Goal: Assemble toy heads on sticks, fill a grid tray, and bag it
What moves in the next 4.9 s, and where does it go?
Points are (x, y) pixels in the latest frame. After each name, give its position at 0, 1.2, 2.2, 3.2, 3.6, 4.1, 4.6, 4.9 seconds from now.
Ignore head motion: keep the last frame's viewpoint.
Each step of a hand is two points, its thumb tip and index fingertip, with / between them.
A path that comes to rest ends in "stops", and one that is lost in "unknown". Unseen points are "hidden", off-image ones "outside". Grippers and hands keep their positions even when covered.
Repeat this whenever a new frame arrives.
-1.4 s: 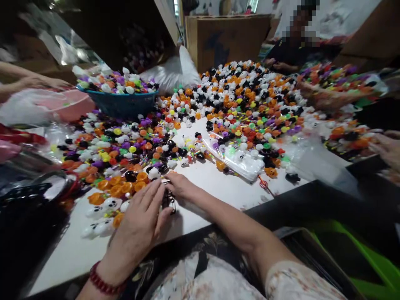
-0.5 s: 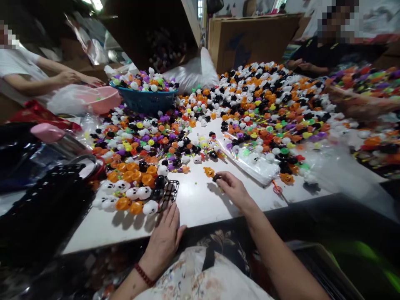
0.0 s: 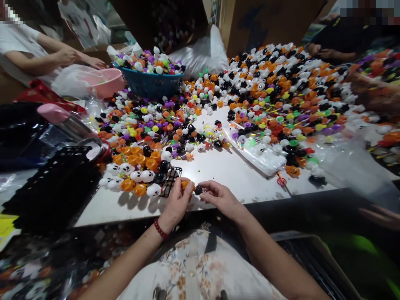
orange pumpkin toy on stick: (190, 186) (173, 185) (176, 173) (172, 176) (174, 173) stops
left hand: (192, 183)/(191, 184) (158, 209)/(160, 202) (176, 190)/(179, 186) (178, 192)/(178, 186) (176, 191)/(177, 186) (172, 203)/(178, 191) (174, 181)/(178, 165) (175, 178)/(179, 161)
right hand: (200, 195)/(197, 186) (172, 195)/(172, 192) (181, 181)/(183, 181) (180, 184)/(181, 184) (179, 183)/(179, 183) (227, 144)/(225, 140) (181, 172)/(180, 171) (182, 170)/(179, 169)

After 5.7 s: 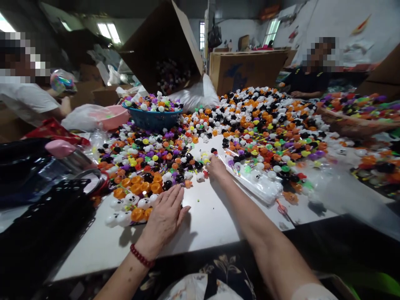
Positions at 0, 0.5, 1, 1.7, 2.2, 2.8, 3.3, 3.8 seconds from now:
white ghost toy on stick: hidden (199, 176) (182, 185) hidden hidden hidden hidden (177, 194)
left hand: (188, 206)/(185, 190) (186, 207)/(185, 191) (184, 206)/(186, 188) (192, 200)/(186, 182) (187, 205)/(184, 189) (185, 206)/(184, 189) (186, 207)/(185, 190) (174, 217)/(174, 195)
right hand: (207, 166)/(209, 160) (190, 186)/(191, 185) (179, 194)/(177, 191) (179, 197)/(177, 197) (208, 174)/(205, 172) (181, 190)/(178, 187) (178, 191)/(176, 190) (179, 194)/(176, 193)

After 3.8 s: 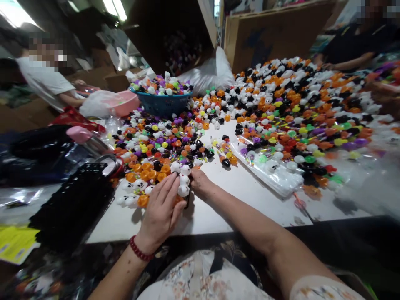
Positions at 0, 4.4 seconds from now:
black grid tray: (154, 186) (181, 199)
white ghost toy on stick: (183, 191) (180, 221)
white ghost toy on stick: (184, 181) (193, 216)
white ghost toy on stick: (186, 170) (205, 211)
left hand: (181, 203)/(180, 182) (275, 207)/(266, 189)
right hand: (188, 180)/(185, 179) (267, 151)/(271, 153)

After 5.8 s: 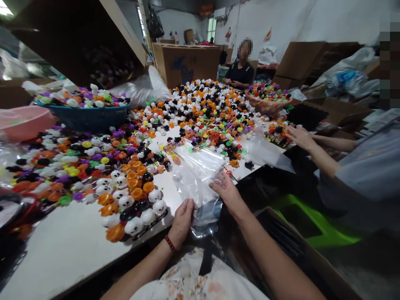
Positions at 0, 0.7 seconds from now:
clear plastic bag: (199, 185) (202, 222)
left hand: (194, 199)/(196, 209) (194, 217)/(196, 202)
right hand: (211, 184)/(218, 173) (199, 218)/(214, 225)

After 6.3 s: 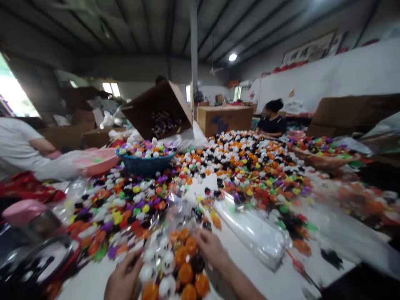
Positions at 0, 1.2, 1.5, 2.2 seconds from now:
black grid tray: (174, 268) outside stops
clear plastic bag: (176, 242) (184, 265) (184, 264) (187, 270)
right hand: (196, 234)/(198, 243) outside outside outside

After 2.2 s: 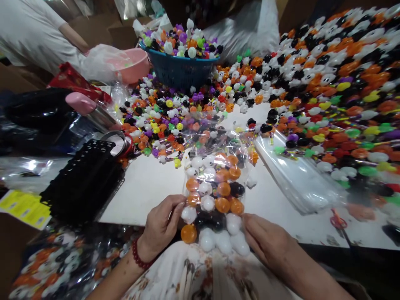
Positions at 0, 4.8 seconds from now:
black grid tray: (212, 203) (197, 215)
orange pumpkin toy on stick: (189, 233) (173, 241)
white ghost toy on stick: (207, 240) (188, 250)
white ghost toy on stick: (224, 242) (205, 254)
white ghost toy on stick: (239, 243) (221, 257)
clear plastic bag: (214, 185) (197, 215)
left hand: (180, 208)/(187, 203) (98, 123)/(91, 130)
right hand: (248, 231)/(242, 236) (232, 259)/(227, 249)

